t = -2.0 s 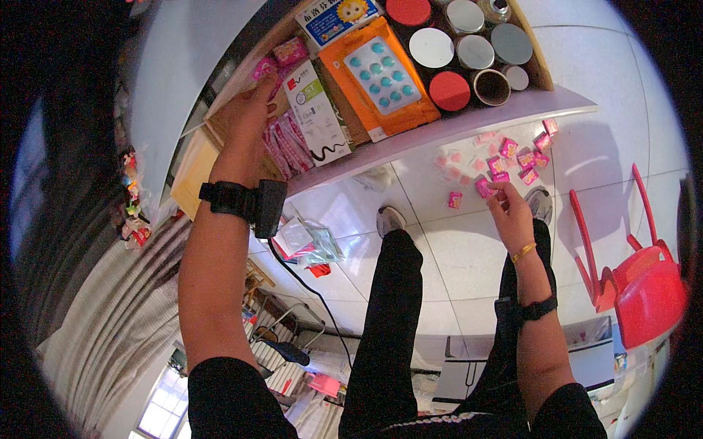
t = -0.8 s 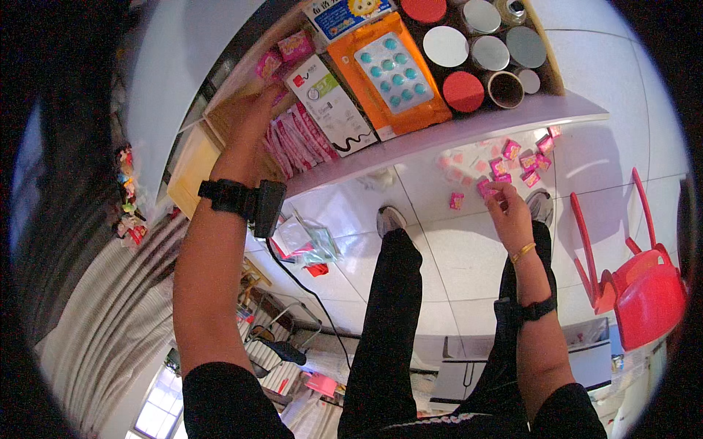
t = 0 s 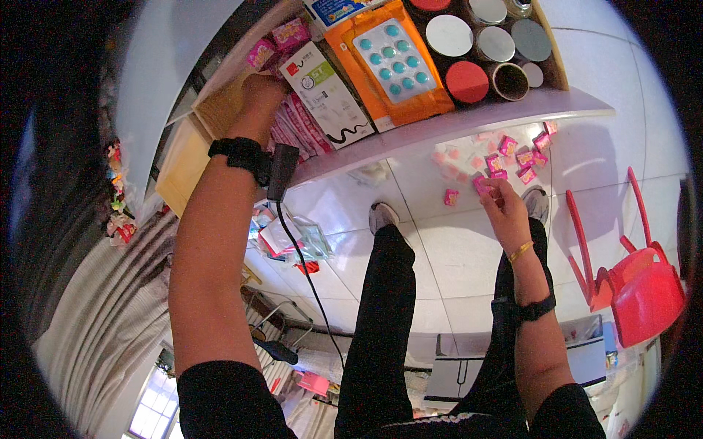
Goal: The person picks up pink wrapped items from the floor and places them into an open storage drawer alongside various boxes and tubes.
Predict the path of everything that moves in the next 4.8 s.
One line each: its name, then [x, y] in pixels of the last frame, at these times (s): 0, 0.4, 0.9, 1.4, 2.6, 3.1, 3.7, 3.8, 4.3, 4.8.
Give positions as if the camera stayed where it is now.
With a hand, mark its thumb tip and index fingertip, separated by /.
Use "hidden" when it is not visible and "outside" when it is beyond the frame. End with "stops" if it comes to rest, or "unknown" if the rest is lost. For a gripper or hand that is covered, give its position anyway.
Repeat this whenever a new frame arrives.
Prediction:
pink wrapped packet: [450, 196] [450, 196] [450, 196] [480, 208] hidden [342, 189] [289, 90] [292, 87] [309, 76] [302, 81]
left hand: [287, 86]/[276, 83] [286, 110]/[270, 104] [486, 240]/[489, 230] [473, 213]/[472, 211] [457, 223]/[459, 216] [343, 230]/[316, 215] [278, 102]/[273, 99] [281, 102]/[277, 95] [298, 78]/[315, 77] [288, 101]/[277, 100]
right hand: [481, 204]/[483, 194] [500, 215]/[502, 203] [527, 226]/[528, 216] [534, 237]/[535, 227] [514, 245]/[515, 233] [500, 243]/[503, 230] [503, 228]/[505, 216] [502, 224]/[505, 212] [507, 219]/[508, 207] [509, 223]/[511, 209]

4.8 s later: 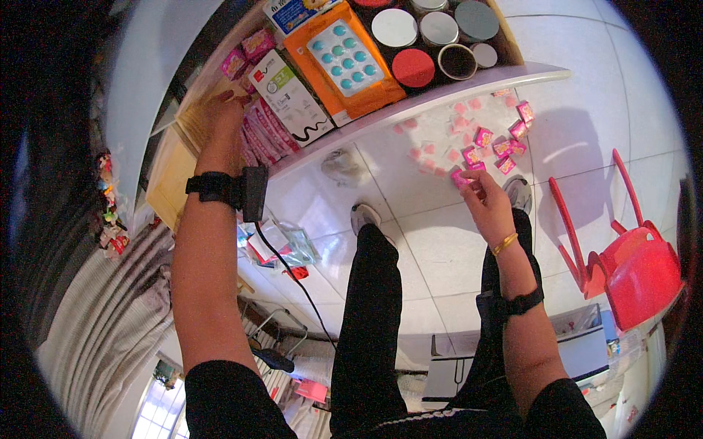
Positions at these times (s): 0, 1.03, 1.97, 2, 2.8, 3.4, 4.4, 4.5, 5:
pink wrapped packet: [459, 178] [459, 178] hidden hidden [349, 157] [228, 89] [242, 76] stops
left hand: [234, 102]/[225, 102] [474, 208]/[480, 195] [478, 182]/[470, 171] [477, 183]/[468, 172] [355, 195]/[352, 154] [221, 101]/[212, 90] [247, 95]/[215, 78] [243, 93]/[212, 76] [241, 113]/[215, 112]
right hand: [460, 199]/[462, 185] [528, 206]/[528, 198] [528, 197]/[528, 185] [527, 196]/[527, 184] [490, 189]/[490, 180] [467, 185]/[466, 172] [458, 176]/[456, 164] [458, 177]/[455, 165] [467, 186]/[466, 173]

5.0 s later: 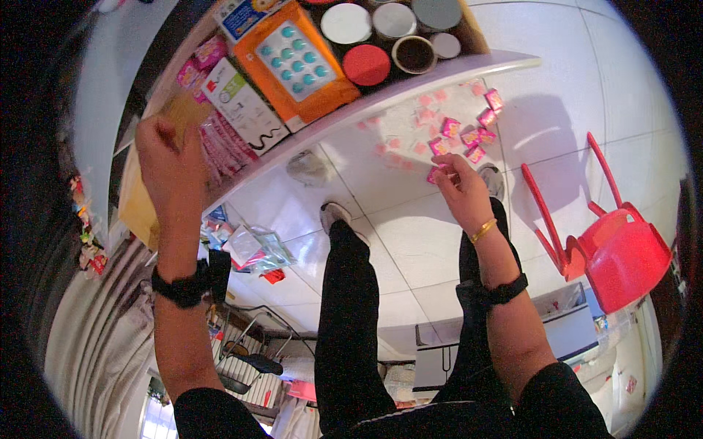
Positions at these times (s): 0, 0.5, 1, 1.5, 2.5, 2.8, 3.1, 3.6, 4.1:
pink wrapped packet: [435, 176] [435, 176] hidden hidden [346, 231] [250, 203] [180, 151] [186, 114] [192, 86]
left hand: [191, 131]/[166, 134] [426, 200]/[428, 193] [459, 188]/[460, 185] [452, 187]/[453, 185] [293, 326]/[259, 299] [176, 309]/[134, 284] [123, 201]/[120, 194] [168, 109]/[166, 111] [158, 104]/[153, 94]
right hand: [434, 185]/[433, 171] [495, 185]/[493, 175] [527, 191]/[527, 179] [516, 198]/[515, 187] [336, 233]/[308, 167] [257, 202]/[236, 87] [246, 182]/[235, 72] [269, 160]/[263, 63] [272, 158]/[268, 65]

